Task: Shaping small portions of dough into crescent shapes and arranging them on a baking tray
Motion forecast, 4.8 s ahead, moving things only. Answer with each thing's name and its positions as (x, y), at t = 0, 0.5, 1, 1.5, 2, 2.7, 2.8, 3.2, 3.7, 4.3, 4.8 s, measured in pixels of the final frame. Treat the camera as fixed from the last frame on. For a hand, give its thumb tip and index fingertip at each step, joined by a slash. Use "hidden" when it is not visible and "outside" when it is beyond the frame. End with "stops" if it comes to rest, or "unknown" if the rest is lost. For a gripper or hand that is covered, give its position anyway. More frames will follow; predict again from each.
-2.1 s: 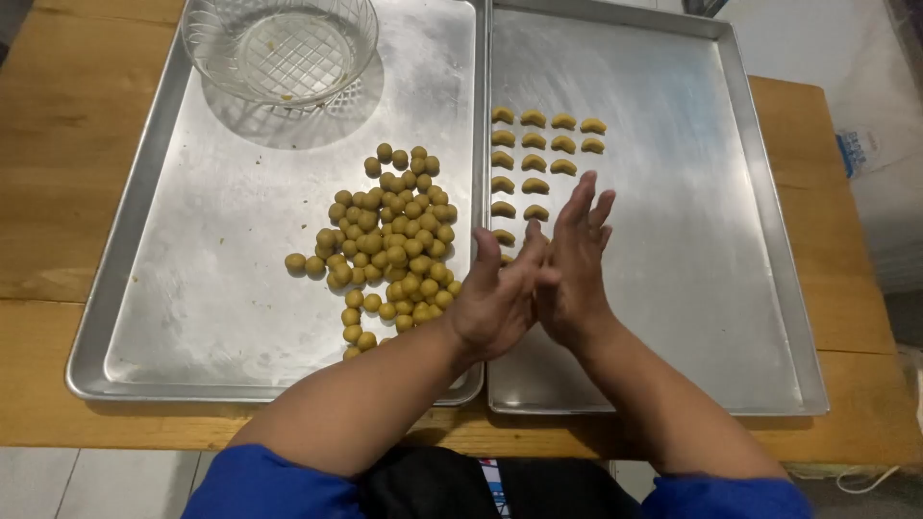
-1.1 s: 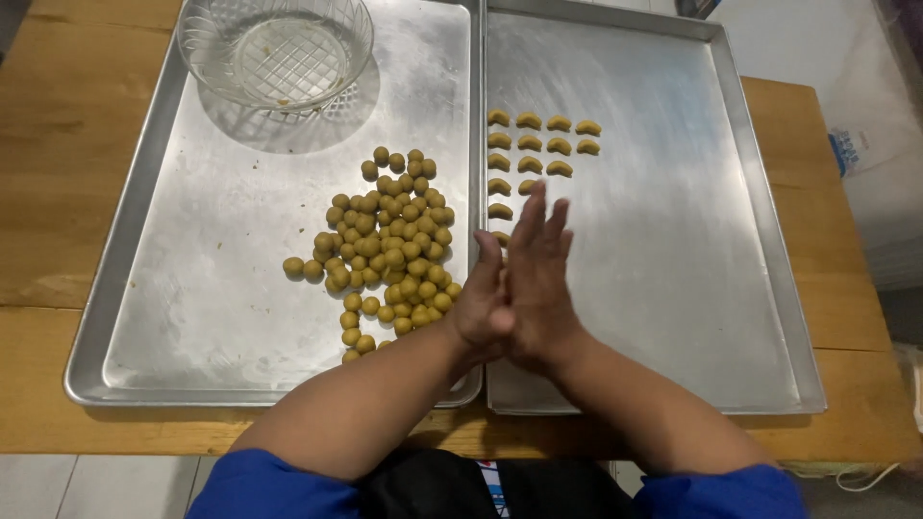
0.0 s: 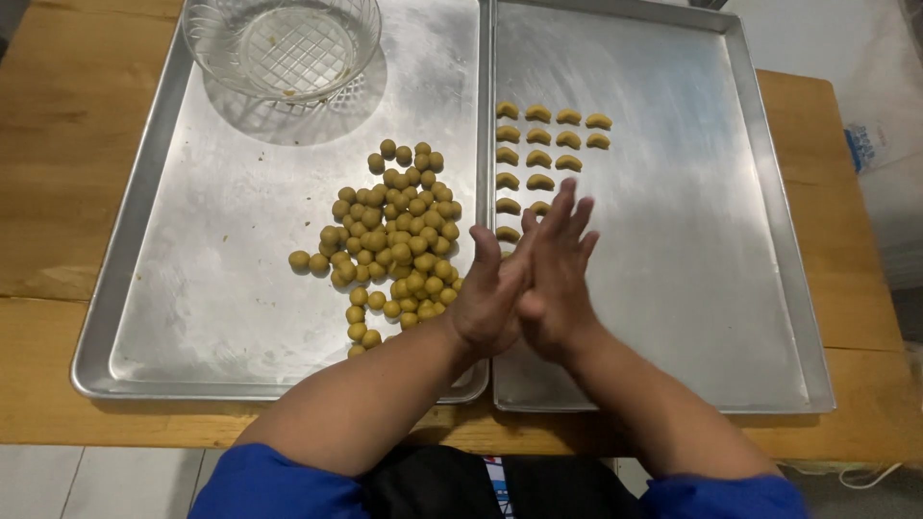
yellow dough piece: hidden hidden hidden (510, 304) (523, 281) (547, 279) (545, 282) (567, 254) (567, 188) stops
left hand: (468, 218)/(574, 207) (481, 233)/(579, 206) (475, 283)/(561, 201) (483, 269)/(578, 185) (468, 220)/(553, 221) (531, 239)/(543, 212) (528, 241)/(531, 216) (534, 239)/(520, 211) (532, 238)/(508, 218) (451, 186)/(453, 158) (437, 174)/(442, 154)
right hand: (525, 326)/(561, 194) (544, 285)/(602, 174) (548, 276)/(596, 174) (497, 341)/(543, 217) (535, 282)/(565, 224) (547, 280)/(546, 264) (545, 288)/(543, 268) (566, 255)/(571, 240) (575, 190)/(577, 178) (553, 209)/(559, 186) (461, 214)/(462, 204)

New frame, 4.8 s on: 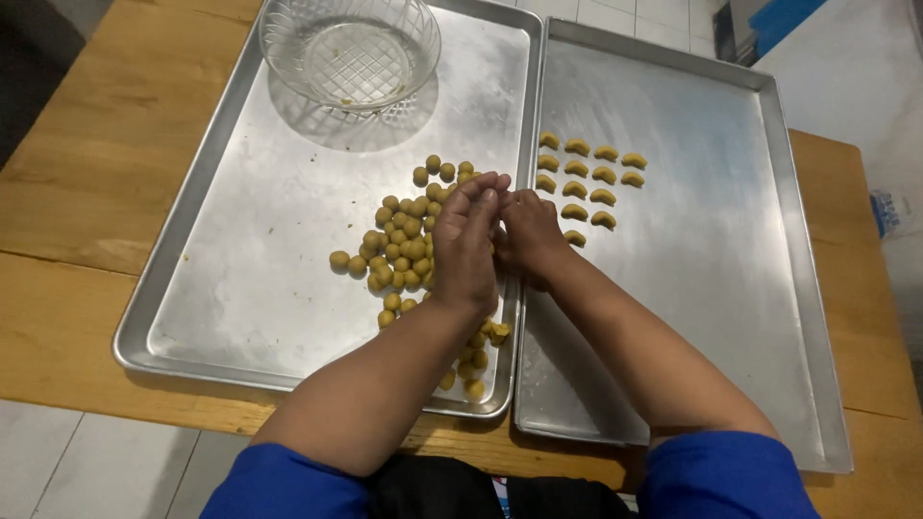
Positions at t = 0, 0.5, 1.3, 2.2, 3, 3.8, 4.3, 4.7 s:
yellow dough piece: hidden (523, 274) hidden hidden (577, 329) hidden hidden hidden
left hand: (490, 193)/(495, 174) (511, 202)/(552, 225) (509, 243)/(612, 257) (538, 260)/(620, 273) (524, 241)/(616, 270) (512, 231)/(619, 259) (522, 239)/(572, 248) (521, 246)/(595, 252)
right hand: (494, 232)/(496, 223) (517, 280)/(523, 258) (510, 370)/(571, 266) (574, 324)/(637, 230) (561, 349)/(612, 244) (535, 315)/(586, 255) (501, 388)/(543, 253) (509, 411)/(565, 266)

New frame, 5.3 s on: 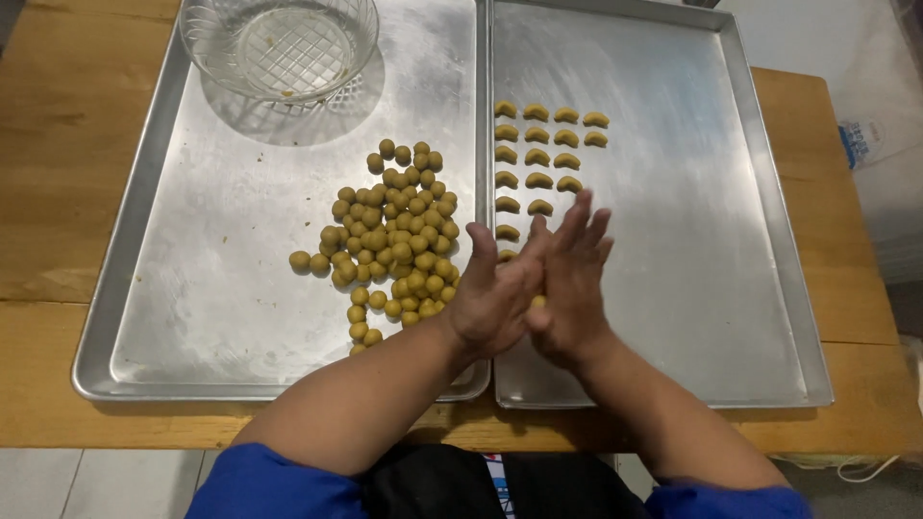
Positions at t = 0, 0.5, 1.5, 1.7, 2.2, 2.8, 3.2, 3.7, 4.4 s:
yellow dough piece: (538, 301) hidden hidden hidden (538, 282) (520, 298) (529, 285) (544, 287) (588, 212)
left hand: (462, 238)/(562, 234) (477, 228)/(588, 218) (480, 243)/(587, 199) (472, 232)/(583, 197) (481, 250)/(579, 225) (477, 236)/(569, 212) (469, 221)/(565, 225) (517, 229)/(543, 205) (504, 221)/(496, 198)
right hand: (533, 335)/(561, 210) (555, 303)/(593, 194) (544, 305)/(590, 197) (526, 331)/(572, 205) (561, 270)/(610, 174) (517, 322)/(567, 207) (607, 302)/(618, 168) (543, 298)/(543, 275) (590, 215)/(597, 209)

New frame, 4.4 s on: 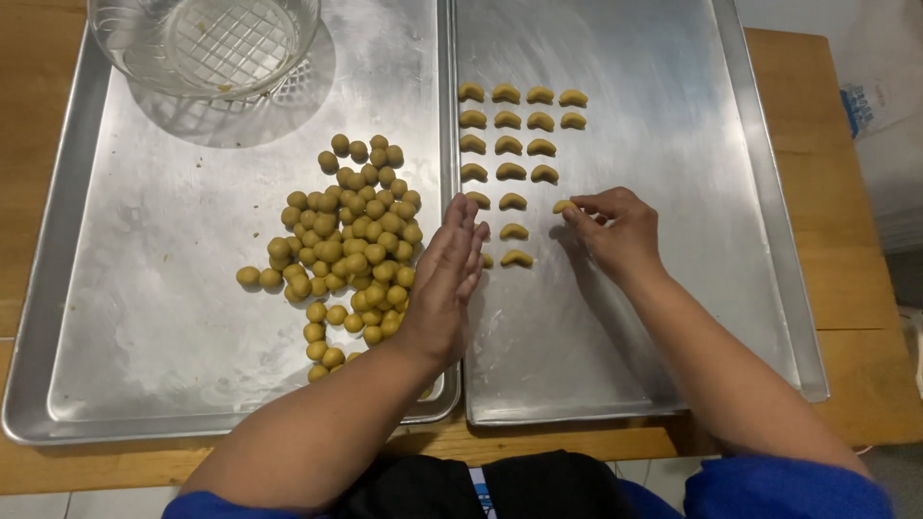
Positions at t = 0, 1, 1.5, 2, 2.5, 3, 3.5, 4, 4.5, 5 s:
yellow dough piece: (564, 206) (543, 205) stops
yellow dough piece: hidden hidden (432, 231) (450, 254) (472, 283) (500, 319) (467, 282) (440, 252) (443, 265) hidden
left hand: (458, 233)/(456, 201) (331, 174)/(346, 146) (363, 173)/(378, 153) (445, 218)/(535, 239) (428, 226)/(513, 254) (431, 212)/(560, 251) (478, 231)/(533, 242) (426, 184)/(459, 173) (369, 184)/(482, 177) (435, 228)/(554, 238)
right hand: (567, 209)/(575, 201) (468, 252)/(460, 228) (434, 243)/(435, 227) (490, 307)/(496, 184) (439, 425)/(465, 272) (501, 356)/(527, 212) (488, 322)/(481, 307) (466, 273)/(463, 263) (473, 333)/(463, 316) (478, 320)/(505, 195)

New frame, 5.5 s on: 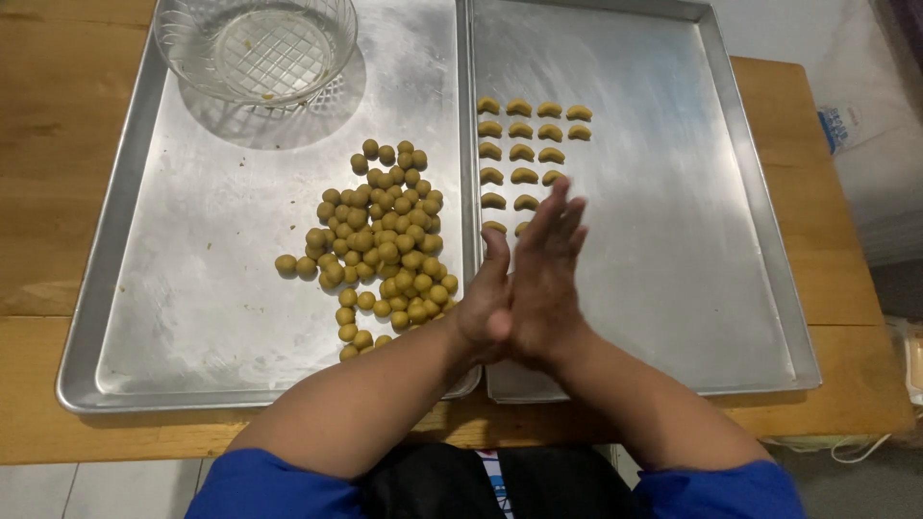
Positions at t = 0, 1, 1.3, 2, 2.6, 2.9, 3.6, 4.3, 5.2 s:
yellow dough piece: hidden (512, 309) hidden hidden hidden hidden (526, 286) hidden hidden
left hand: (480, 218)/(578, 236) (448, 216)/(551, 210) (466, 217)/(554, 226) (476, 233)/(579, 237) (452, 215)/(528, 212) (472, 230)/(540, 199) (472, 245)/(553, 214) (457, 230)/(567, 188) (470, 216)/(566, 209)
right hand: (479, 337)/(546, 205) (492, 358)/(533, 229) (458, 399)/(494, 249) (505, 297)/(570, 178) (473, 384)/(488, 250) (503, 331)/(547, 206) (549, 278)/(597, 171) (517, 305)/(559, 200) (508, 277)/(569, 178)

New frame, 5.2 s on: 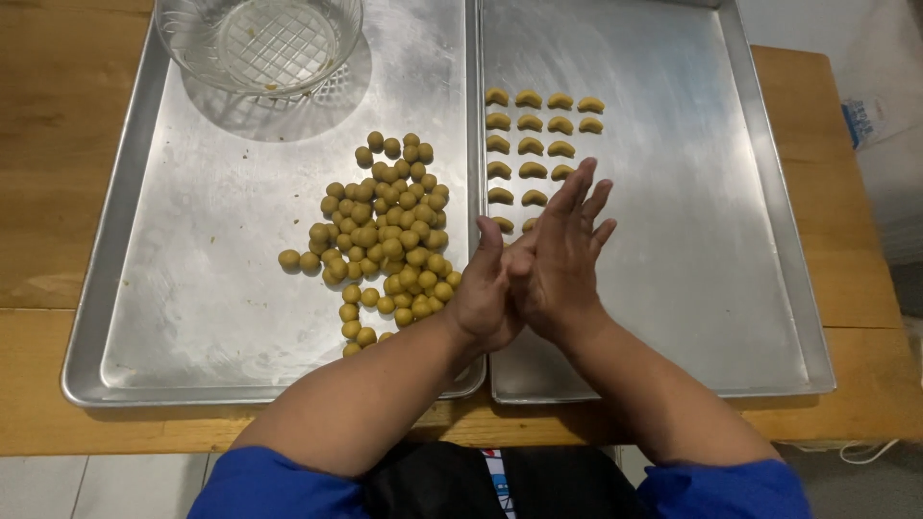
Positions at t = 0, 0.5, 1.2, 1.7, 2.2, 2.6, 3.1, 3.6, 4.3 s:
yellow dough piece: hidden (527, 283) (565, 264) (569, 224) (571, 224) (571, 224) (571, 224) hidden hidden
yellow dough ball: hidden hidden hidden hidden hidden (456, 276) (468, 274) (515, 278) hidden
left hand: (475, 212)/(574, 205) (477, 217)/(550, 214) (514, 235)/(513, 198) (490, 217)/(493, 202) (471, 203)/(485, 185) (410, 163)/(423, 143) (439, 168)/(452, 150) (462, 192)/(554, 209) (471, 213)/(584, 217)
right hand: (513, 275)/(578, 173) (523, 302)/(534, 272) (559, 263)/(565, 252) (573, 228)/(576, 215) (566, 233)/(580, 209) (486, 282)/(488, 261) (473, 282)/(479, 269) (526, 253)/(522, 170) (523, 290)/(575, 181)

